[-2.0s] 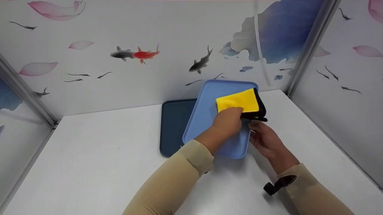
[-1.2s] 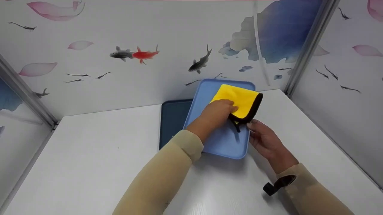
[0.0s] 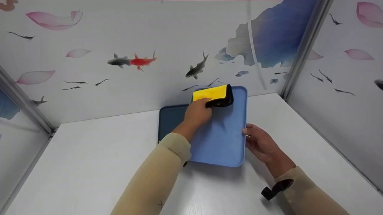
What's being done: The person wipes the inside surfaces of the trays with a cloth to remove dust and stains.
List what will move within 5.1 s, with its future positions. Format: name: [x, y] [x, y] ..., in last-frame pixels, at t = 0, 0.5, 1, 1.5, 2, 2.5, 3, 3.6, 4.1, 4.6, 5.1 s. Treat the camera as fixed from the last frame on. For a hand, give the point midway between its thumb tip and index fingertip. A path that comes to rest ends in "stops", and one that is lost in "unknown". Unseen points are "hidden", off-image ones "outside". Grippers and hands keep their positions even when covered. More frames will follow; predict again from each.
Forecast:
yellow cloth with black trim: [212, 96] [229, 97] [246, 100] [237, 102] [210, 97] [201, 96] [204, 100] [205, 109] [203, 121] [201, 131] [200, 136]
light blue tray: [215, 125] [216, 125] [215, 122] [215, 124] [216, 124] [218, 123] [221, 122] [224, 119] stops
left hand: [213, 107] [230, 108] [245, 109] [235, 109] [211, 104] [205, 104] [206, 108] [206, 118] [204, 129] [201, 140] [199, 146]
right hand: [244, 129] [244, 129] [245, 127] [245, 127] [245, 128] [247, 127] [249, 125] [251, 123] stops

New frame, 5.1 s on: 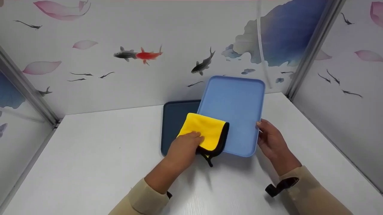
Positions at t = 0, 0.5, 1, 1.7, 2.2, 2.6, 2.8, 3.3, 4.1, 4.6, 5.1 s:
yellow cloth with black trim: [204, 133] [199, 131] [179, 130] [153, 139] [148, 141] [147, 142] [147, 142] [147, 142] [146, 142] [146, 142] [142, 141]
light blue tray: [231, 115] [233, 114] [234, 114] [246, 118] [250, 120] [251, 120] [252, 120] [247, 122] [245, 124] stops
left hand: [203, 142] [197, 138] [173, 130] [149, 139] [142, 141] [141, 142] [141, 142] [141, 142] [139, 142] [139, 142] [135, 141]
right hand: [258, 120] [259, 119] [263, 118] [273, 111] [278, 111] unknown

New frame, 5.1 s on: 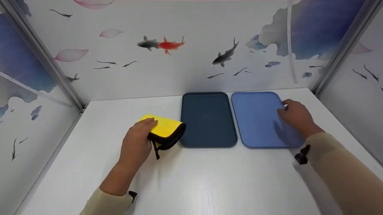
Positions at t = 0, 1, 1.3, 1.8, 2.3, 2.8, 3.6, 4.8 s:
right hand: [282, 107] [240, 109] [235, 114] [232, 117] [232, 119] [231, 125] [236, 129] [231, 126]

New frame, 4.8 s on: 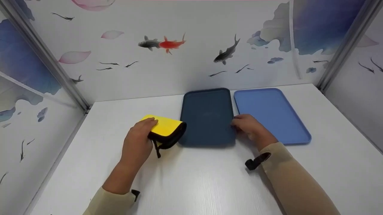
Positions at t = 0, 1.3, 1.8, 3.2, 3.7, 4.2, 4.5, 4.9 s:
yellow cloth with black trim: [163, 128] [168, 123] [186, 115] [197, 120] [212, 121] [211, 123] [203, 123] [194, 125]
dark teal tray: [207, 117] [207, 118] [203, 113] [204, 108] stops
left hand: [157, 128] [159, 119] [178, 112] [203, 133] [218, 135] [215, 137] [206, 137] [196, 137]
right hand: [234, 124] [233, 121] [229, 119] [231, 115] stops

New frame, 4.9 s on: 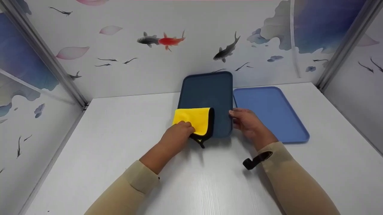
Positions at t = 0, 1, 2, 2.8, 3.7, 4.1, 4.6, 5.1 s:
yellow cloth with black trim: [193, 123] [188, 111] [187, 103] [209, 99] [213, 95] [206, 92] [188, 89] [176, 86]
dark teal tray: [205, 105] [204, 106] [202, 107] [200, 106] [199, 105] [198, 105] [199, 107] [196, 108]
left hand: [194, 135] [187, 120] [196, 114] [219, 111] [221, 107] [212, 104] [195, 100] [181, 98]

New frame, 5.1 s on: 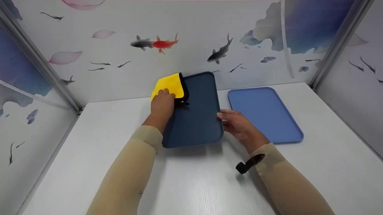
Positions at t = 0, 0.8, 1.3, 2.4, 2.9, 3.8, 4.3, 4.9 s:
yellow cloth with black trim: [170, 89] [167, 88] [173, 87] [205, 87] [201, 90] [174, 87] [173, 88] [178, 92]
left hand: [175, 100] [176, 97] [186, 96] [215, 100] [210, 100] [180, 99] [180, 98] [185, 102]

